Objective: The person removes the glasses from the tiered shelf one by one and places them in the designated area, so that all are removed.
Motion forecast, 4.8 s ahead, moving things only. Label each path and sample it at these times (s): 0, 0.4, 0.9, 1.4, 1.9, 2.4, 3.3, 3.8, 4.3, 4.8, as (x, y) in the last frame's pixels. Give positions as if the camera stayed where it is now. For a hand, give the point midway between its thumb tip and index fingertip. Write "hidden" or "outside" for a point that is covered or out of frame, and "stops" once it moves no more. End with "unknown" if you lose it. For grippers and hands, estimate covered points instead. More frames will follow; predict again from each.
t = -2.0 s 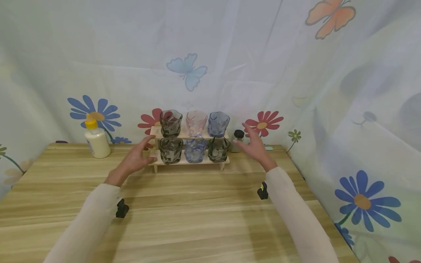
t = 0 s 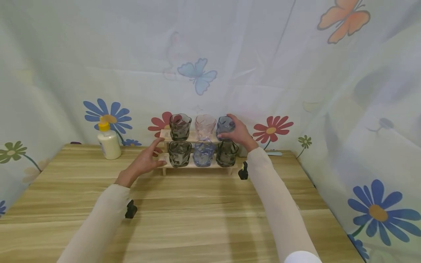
blue glass cup: (226, 128) (226, 128) (227, 127) (230, 127) (236, 125) (244, 127) (254, 142) (257, 150) (255, 161) (254, 170)
right hand: (219, 125) (219, 125) (220, 125) (224, 124) (230, 122) (237, 123) (247, 137) (250, 146) (248, 156) (246, 166)

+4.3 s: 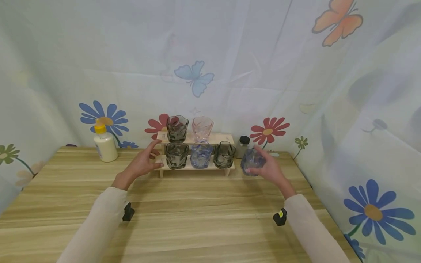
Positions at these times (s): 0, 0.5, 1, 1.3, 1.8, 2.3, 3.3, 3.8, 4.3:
blue glass cup: (253, 162) (251, 171) (250, 179) (250, 180) (250, 182) (250, 182) (247, 183) stops
right hand: (245, 157) (243, 167) (242, 174) (242, 175) (242, 176) (243, 176) (236, 147) (224, 139) (216, 131)

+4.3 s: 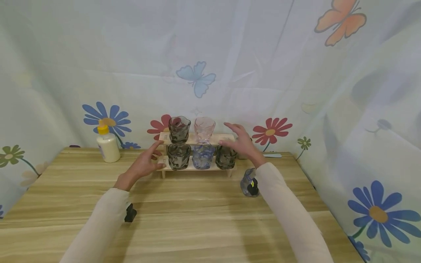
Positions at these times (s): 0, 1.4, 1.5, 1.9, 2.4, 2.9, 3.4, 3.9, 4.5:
pink glass cup: (205, 129) (204, 130) (204, 130) (204, 129) (204, 129) (204, 129) (205, 128) (210, 126) (219, 126)
right hand: (218, 132) (199, 126) (198, 125) (196, 126) (195, 125) (195, 126) (196, 126) (203, 122) (211, 122)

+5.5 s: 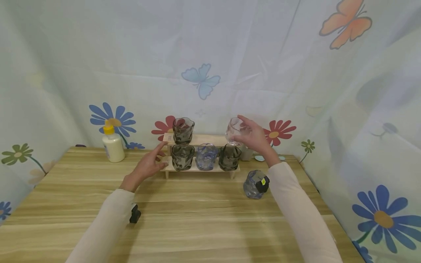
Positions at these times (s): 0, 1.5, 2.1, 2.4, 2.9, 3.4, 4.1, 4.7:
pink glass cup: (237, 131) (265, 150) (276, 162) (279, 168) (280, 175) (278, 181) stops
right hand: (230, 127) (261, 146) (270, 157) (274, 162) (273, 169) (271, 175) (268, 177) (268, 177)

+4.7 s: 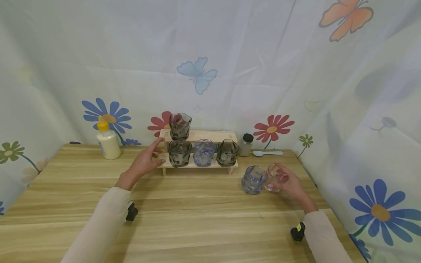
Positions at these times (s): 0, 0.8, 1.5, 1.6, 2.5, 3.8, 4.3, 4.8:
right hand: (266, 172) (271, 166) (255, 148) (250, 145) (215, 128) (180, 125) (176, 126) (172, 126)

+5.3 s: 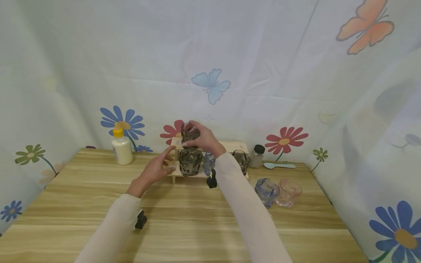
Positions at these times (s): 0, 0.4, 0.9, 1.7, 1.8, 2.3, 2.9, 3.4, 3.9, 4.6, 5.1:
smoky gray glass cup: (191, 135) (191, 135) (191, 135) (193, 132) (195, 132) (207, 133) (224, 137) (238, 141) (252, 146) (279, 154) (300, 164)
right hand: (183, 132) (183, 131) (183, 131) (185, 128) (186, 128) (199, 129) (216, 133) (230, 136) (244, 141) (272, 148) (293, 157)

